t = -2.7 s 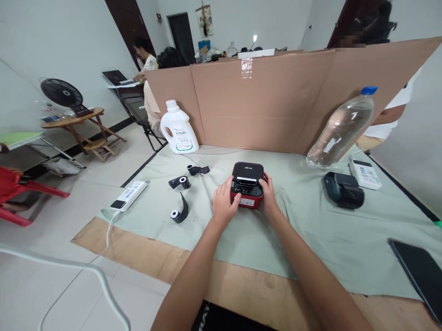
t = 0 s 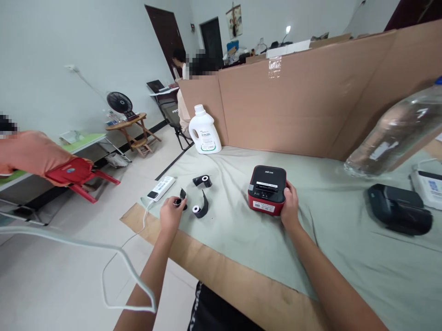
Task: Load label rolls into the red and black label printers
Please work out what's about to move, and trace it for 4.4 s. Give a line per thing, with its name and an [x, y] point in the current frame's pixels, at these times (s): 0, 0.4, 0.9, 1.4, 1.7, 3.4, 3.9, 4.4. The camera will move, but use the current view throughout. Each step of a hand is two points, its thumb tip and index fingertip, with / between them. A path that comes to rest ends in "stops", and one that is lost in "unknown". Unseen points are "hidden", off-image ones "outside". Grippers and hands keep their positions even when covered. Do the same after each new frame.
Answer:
red and black label printer: [267, 190] [269, 189] [217, 150] [205, 160] stops
left hand: [185, 199]/[180, 199] [248, 185]/[252, 186] [200, 148]/[203, 153] [192, 158]/[194, 160] [211, 177]/[214, 171] [263, 241]/[274, 231] [260, 237]/[270, 225] [247, 214]/[254, 207]
right hand: [287, 188]/[284, 180] [272, 208]/[279, 187] [211, 163]/[220, 144] [200, 168]/[207, 153] [349, 217]/[358, 211] outside [391, 235]/[423, 232] [389, 200]/outside

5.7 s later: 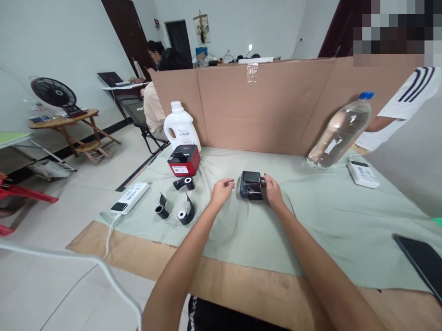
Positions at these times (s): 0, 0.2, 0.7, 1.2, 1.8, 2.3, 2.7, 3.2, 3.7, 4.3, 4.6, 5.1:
black label roll with white core: hidden hidden hidden hidden hidden [251, 185] [251, 185] [251, 183] [249, 170] [221, 197] [220, 192] [210, 193]
left hand: [233, 184]/[235, 182] [239, 182]/[240, 183] [241, 182]/[239, 183] [241, 179]/[241, 180] [241, 175]/[242, 170] [242, 169]/[242, 176] [246, 172]/[246, 172] [251, 181]/[251, 178] [243, 166]/[240, 165] [224, 203]/[217, 205] [218, 199]/[213, 196] [213, 199]/[205, 199]

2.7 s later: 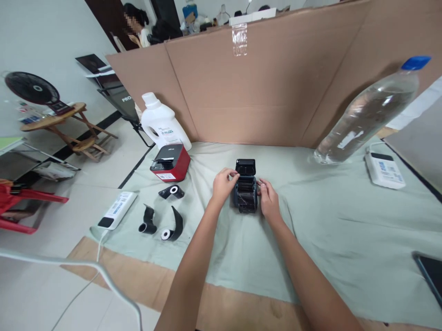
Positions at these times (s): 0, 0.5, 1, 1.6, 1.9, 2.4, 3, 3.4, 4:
black label roll with white core: [171, 233] [171, 233] [171, 233] [171, 233] [171, 233] [171, 233] [170, 232] [184, 217] [242, 191]
black label roll with white core: [246, 191] [245, 189] [238, 182] [205, 218] [205, 208] [196, 207] stops
left hand: [239, 176]/[239, 176] [245, 187]/[246, 182] [231, 177]/[229, 173] [209, 223]/[204, 222] [205, 213]/[200, 209] [202, 211]/[193, 211] [171, 240]/[168, 230] [182, 224]/[185, 220] [242, 184]/[246, 180]

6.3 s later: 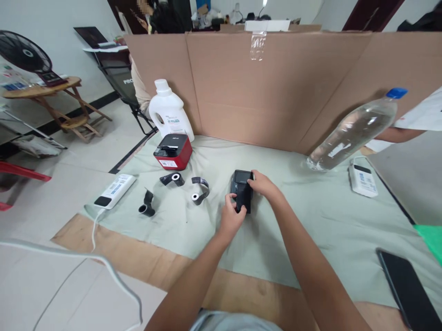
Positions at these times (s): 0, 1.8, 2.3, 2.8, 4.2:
red and black label printer: [173, 152] [173, 152] [173, 152] [184, 137] [246, 184]
small black label printer: [242, 188] [337, 201] stops
left hand: [244, 207]/[237, 197] [148, 160]/[142, 157] [162, 152]/[164, 153] [170, 140]/[173, 135] [229, 186]/[228, 186]
right hand: [243, 182]/[246, 174] [204, 179]/[203, 165] [167, 163]/[189, 147] [177, 151]/[200, 127] [242, 200]/[262, 181]

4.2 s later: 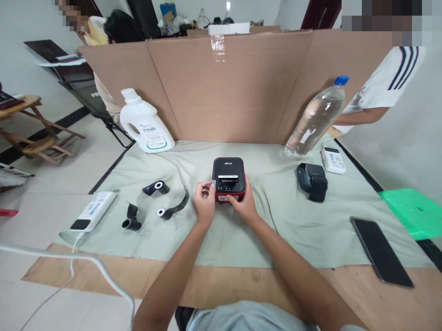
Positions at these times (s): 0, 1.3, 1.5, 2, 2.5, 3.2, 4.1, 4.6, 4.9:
black label roll with white core: [166, 212] [166, 212] [166, 212] [166, 212] [166, 212] [166, 212] [164, 211] [165, 209] [182, 176]
black label roll with white core: hidden [228, 174] [228, 174] [228, 174] [230, 176] [171, 154] [168, 169] stops
left hand: [212, 184]/[212, 184] [215, 183]/[208, 186] [215, 182]/[208, 186] [213, 171]/[214, 174] [227, 173]/[232, 172] [174, 160]/[168, 160] [164, 211]/[165, 203] [168, 212]/[163, 200] [181, 187]/[176, 170]

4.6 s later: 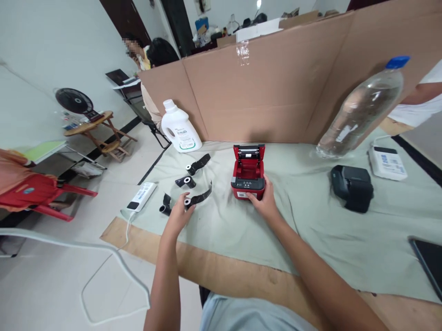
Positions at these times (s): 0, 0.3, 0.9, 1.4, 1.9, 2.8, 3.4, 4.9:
black label roll with white core: [191, 200] [206, 172] [248, 180] [251, 180] [245, 180] hidden hidden [248, 177]
left hand: [193, 203]/[190, 192] [204, 181]/[201, 166] [248, 173]/[253, 168] [251, 182]/[252, 172] [241, 194]/[250, 190] [243, 201]/[251, 196] [238, 198]/[246, 192] [243, 174]/[248, 172]
right hand: [247, 192]/[262, 173] [247, 192]/[262, 173] [249, 192]/[262, 173] [253, 193]/[264, 174] [272, 166]/[270, 159] [259, 169]/[260, 154] [260, 174]/[256, 159] [270, 151]/[262, 151]

